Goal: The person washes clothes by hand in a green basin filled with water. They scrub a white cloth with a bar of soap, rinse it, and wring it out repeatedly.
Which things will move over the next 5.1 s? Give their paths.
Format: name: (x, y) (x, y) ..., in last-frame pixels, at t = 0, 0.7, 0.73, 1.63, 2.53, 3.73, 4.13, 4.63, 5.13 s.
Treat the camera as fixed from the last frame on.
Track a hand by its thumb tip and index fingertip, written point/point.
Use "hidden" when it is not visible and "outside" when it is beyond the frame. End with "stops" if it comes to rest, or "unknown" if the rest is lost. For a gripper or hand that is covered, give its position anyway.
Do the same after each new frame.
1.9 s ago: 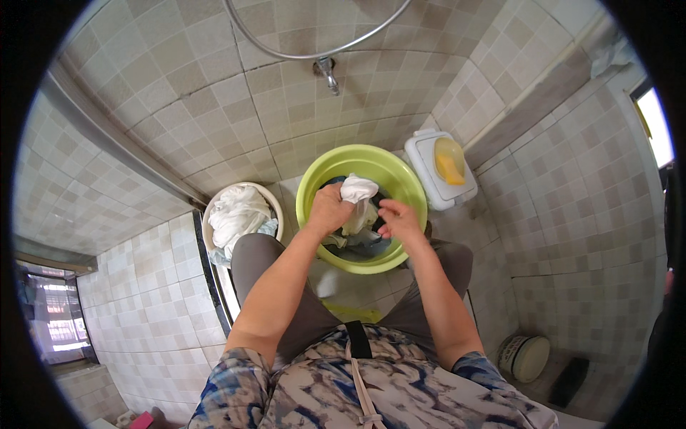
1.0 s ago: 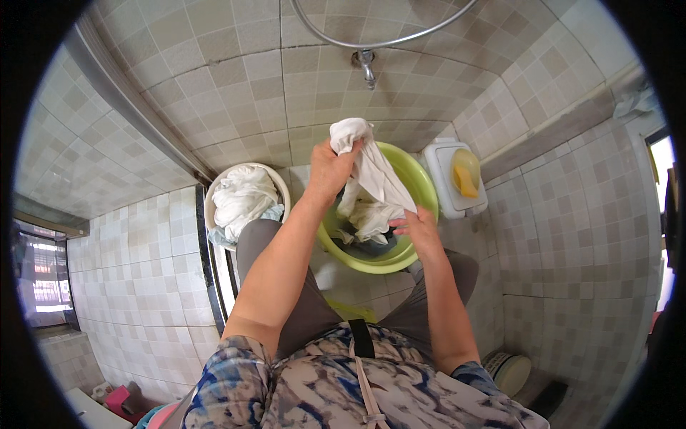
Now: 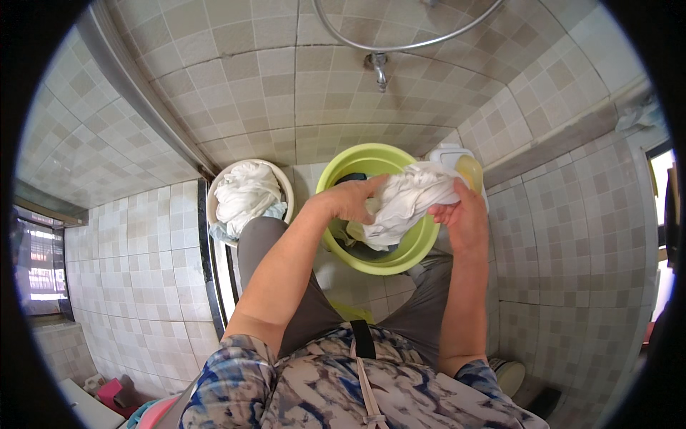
white cloth garment: (407, 199) (395, 188) (395, 188) (375, 189) (399, 202) (366, 204) (360, 205) (364, 201) (376, 186)
left hand: (373, 220)/(384, 180) (373, 164)/(379, 161) (373, 163)/(379, 160) (380, 157)/(388, 157) (376, 171)/(360, 174) (352, 176)/(359, 184) (347, 178)/(352, 181) (378, 158)/(383, 165) (422, 123)/(428, 135)
right hand: (461, 178)/(439, 181) (449, 174)/(439, 176) (446, 176)/(436, 178) (376, 225)/(375, 226) (455, 194)/(439, 180) (381, 226)/(380, 215) (365, 229)/(366, 227) (368, 227)/(368, 220) (375, 244)/(376, 232)

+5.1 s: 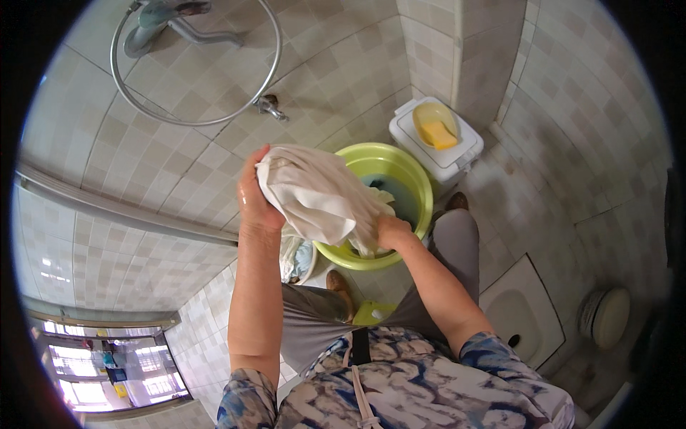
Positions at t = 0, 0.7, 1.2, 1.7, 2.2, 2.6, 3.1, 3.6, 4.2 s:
white cloth garment: (319, 197) (367, 213) (358, 211) (345, 209) (332, 209) (340, 218) (348, 223) (360, 228) (368, 219)
left hand: (263, 147)/(281, 148) (344, 214)/(333, 208) (340, 218)/(348, 210) (309, 211)/(323, 202) (281, 203)/(295, 194) (308, 214)/(321, 207) (322, 217)/(333, 213) (300, 223)/(308, 222) (350, 238)/(329, 214)
right hand: (382, 238)/(382, 227) (391, 191)/(388, 204) (381, 194)/(375, 200) (370, 239)/(376, 233) (365, 226)/(375, 231) (357, 231)/(361, 225) (365, 223)/(366, 220) (417, 176)/(408, 177) (394, 188)/(385, 183)

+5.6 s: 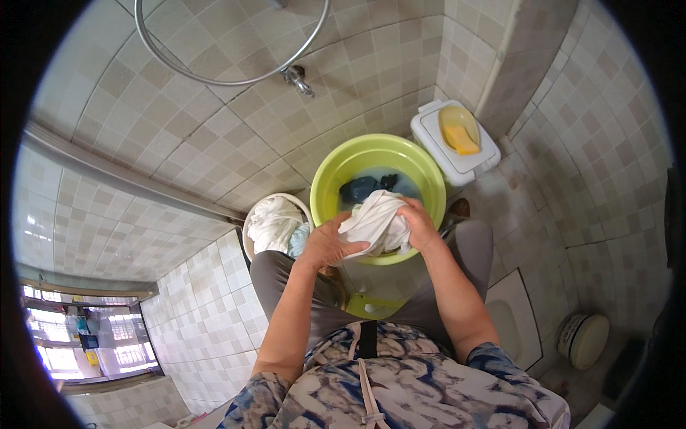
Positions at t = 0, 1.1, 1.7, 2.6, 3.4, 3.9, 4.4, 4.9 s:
white cloth garment: (376, 222) (369, 217) (355, 225) (361, 231) (385, 219) (349, 224) (393, 221) (361, 216)
left hand: (367, 247)/(347, 215) (359, 222)/(359, 199) (341, 211)/(336, 203) (347, 223)/(338, 211) (367, 238)/(358, 213) (334, 216)/(333, 207) (379, 246)/(368, 226) (349, 207)/(346, 195)
right hand: (397, 209)/(383, 203) (395, 209)/(393, 191) (371, 241)/(367, 227) (371, 252)/(365, 238) (400, 207)/(405, 197) (361, 237)/(365, 224) (405, 205)/(409, 199) (371, 233)/(377, 216)

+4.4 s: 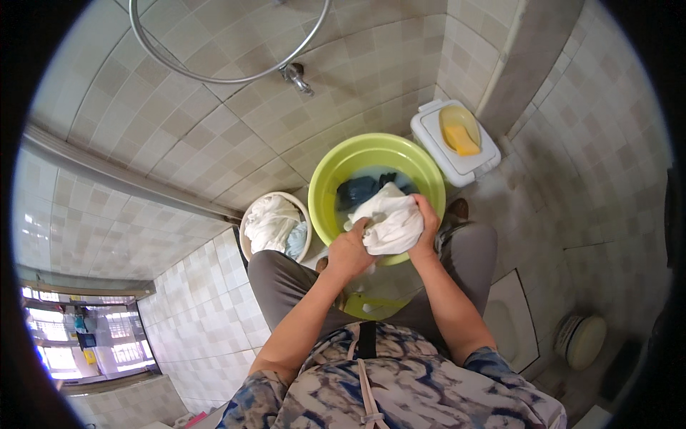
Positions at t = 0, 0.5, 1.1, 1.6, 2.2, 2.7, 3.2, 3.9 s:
white cloth garment: (390, 222) (358, 217) (376, 229) (355, 225) (370, 222) (387, 220) (391, 222) (379, 221)
left hand: (376, 248)/(365, 227) (346, 208)/(343, 196) (366, 245)/(363, 232) (340, 214)/(334, 205) (358, 221)/(361, 206) (349, 216)/(334, 204) (372, 235)/(369, 235) (346, 214)/(352, 217)
right hand: (403, 207)/(406, 200) (368, 235)/(374, 217) (391, 212)/(392, 205) (370, 242)/(376, 221) (387, 221)/(384, 204) (412, 197)/(399, 192) unknown

